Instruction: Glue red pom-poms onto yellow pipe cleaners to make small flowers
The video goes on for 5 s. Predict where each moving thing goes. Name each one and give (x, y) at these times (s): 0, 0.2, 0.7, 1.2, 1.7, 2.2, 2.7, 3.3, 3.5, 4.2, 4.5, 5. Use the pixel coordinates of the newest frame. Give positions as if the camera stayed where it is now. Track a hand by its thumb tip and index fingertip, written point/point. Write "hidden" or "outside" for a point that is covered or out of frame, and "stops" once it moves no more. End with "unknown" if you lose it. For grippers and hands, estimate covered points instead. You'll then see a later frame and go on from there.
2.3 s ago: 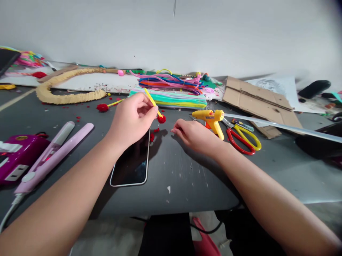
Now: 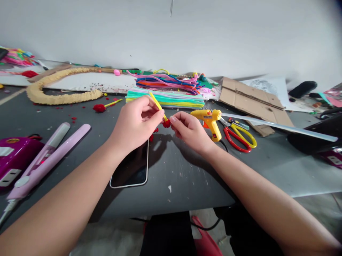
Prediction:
yellow pipe cleaner with red pom-pom flower: (160, 110) (161, 111) (159, 109) (159, 108) (158, 107) (158, 110) (161, 122) (158, 125) stops
left hand: (167, 113)/(163, 114) (167, 113)/(163, 113) (166, 111)/(161, 111) (165, 110)/(161, 112) (167, 110)/(160, 112) (153, 104)/(152, 87) (163, 126)/(164, 127) (164, 128)/(163, 134) stops
right hand: (169, 116)/(172, 126) (170, 114)/(172, 124) (169, 116)/(172, 126) (169, 116)/(174, 129) (166, 124)/(168, 116) (170, 122)/(171, 116) (168, 130)/(166, 120) (169, 126)/(167, 121) (168, 127)/(167, 122) (171, 124)/(167, 122) (169, 126)/(168, 123) (173, 121)/(167, 122)

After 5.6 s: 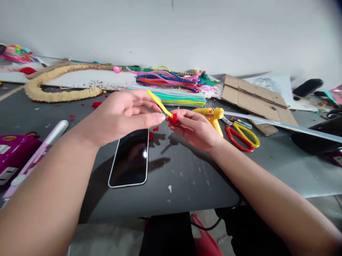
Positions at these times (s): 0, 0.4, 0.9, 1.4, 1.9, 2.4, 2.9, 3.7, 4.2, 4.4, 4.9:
yellow pipe cleaner with red pom-pom flower: (164, 109) (166, 102) (164, 101) (170, 100) (171, 98) (173, 100) (172, 99) (172, 98) (169, 97) (169, 98) (164, 96)
left hand: (165, 120)/(166, 110) (174, 126)/(173, 120) (170, 121)/(167, 115) (173, 124)/(169, 117) (173, 123)/(171, 117) (173, 124)/(172, 119) (174, 124)/(174, 119) (174, 125)/(174, 118) (174, 122)/(174, 115) (175, 122)/(175, 115) (177, 124)/(177, 116)
right hand: (177, 115)/(174, 115) (175, 117)/(175, 118) (171, 121)/(172, 116) (173, 119)/(172, 120) (175, 117)/(175, 120) (174, 119)/(174, 122) (174, 118)/(173, 122) (175, 119)/(176, 123) (172, 121)/(174, 124) (174, 118)/(176, 121) (173, 120)/(177, 121)

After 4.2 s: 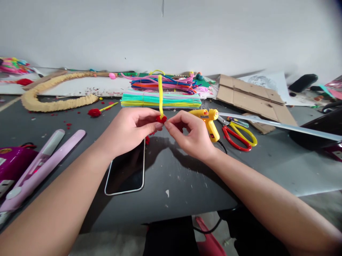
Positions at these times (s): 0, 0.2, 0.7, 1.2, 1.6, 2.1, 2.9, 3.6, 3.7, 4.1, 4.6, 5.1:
yellow pipe cleaner with red pom-pom flower: (161, 102) (161, 103) (155, 102) (154, 100) (161, 102) (167, 110) (158, 109) (158, 103) (157, 100) stops
left hand: (167, 127)/(168, 119) (169, 127)/(169, 118) (170, 128)/(171, 119) (167, 126)/(171, 116) (166, 128)/(171, 116) (166, 129)/(170, 117) (165, 130)/(169, 118) (165, 127)/(169, 115) (165, 125)/(169, 112) (163, 123)/(168, 111) (161, 122)/(167, 113) (161, 122)/(166, 116)

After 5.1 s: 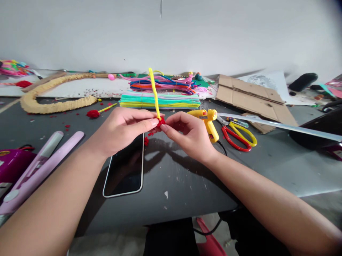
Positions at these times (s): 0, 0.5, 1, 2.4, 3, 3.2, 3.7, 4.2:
yellow pipe cleaner with red pom-pom flower: (157, 100) (158, 100) (165, 106) (143, 92) (145, 93) (146, 94) (146, 95) (148, 97)
tiny red pom-pom: hidden hidden hidden (151, 133) (154, 132) (162, 129) (164, 132) (163, 134)
left hand: (158, 122)/(164, 116) (160, 123)/(165, 117) (161, 125)/(166, 125) (148, 109)/(150, 108) (150, 111)/(152, 109) (151, 111)/(152, 110) (151, 111)/(153, 111) (154, 113)/(155, 112)
right hand: (161, 130)/(165, 128) (162, 130)/(165, 128) (162, 126)/(165, 129) (156, 133)/(151, 129) (159, 133)/(159, 135) (166, 132)/(162, 129) (167, 132)/(160, 127) (167, 133)/(162, 132)

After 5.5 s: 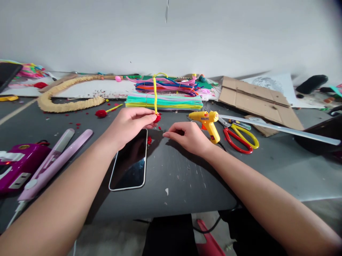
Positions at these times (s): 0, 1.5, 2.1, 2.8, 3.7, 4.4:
yellow pipe cleaner with red pom-pom flower: (156, 102) (157, 104) (149, 96) (151, 97) (155, 102) (158, 109)
left hand: (160, 116)/(160, 115) (161, 118)/(161, 116) (157, 113)/(156, 111) (157, 113)/(158, 112) (164, 116)/(162, 116) (168, 121)/(166, 118)
right hand: (165, 133)/(169, 139) (167, 140)/(170, 143) (176, 126)/(169, 124) (167, 120)/(165, 122) (169, 122)/(172, 126) (170, 116)/(170, 121)

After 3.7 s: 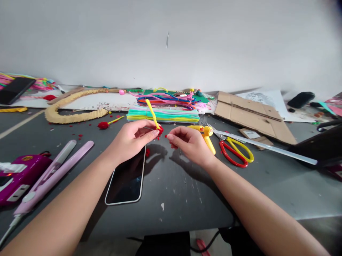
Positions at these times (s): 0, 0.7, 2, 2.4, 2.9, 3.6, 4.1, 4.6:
yellow pipe cleaner with red pom-pom flower: (154, 118) (157, 124) (157, 126) (157, 128) (161, 120) (166, 121) (165, 122) (164, 119)
left hand: (162, 132)/(161, 130) (165, 136)/(164, 132) (165, 139)/(164, 132) (167, 141)/(165, 133) (164, 137)/(166, 132) (166, 139)/(168, 134) (165, 139)/(169, 136) (163, 138)/(169, 131)

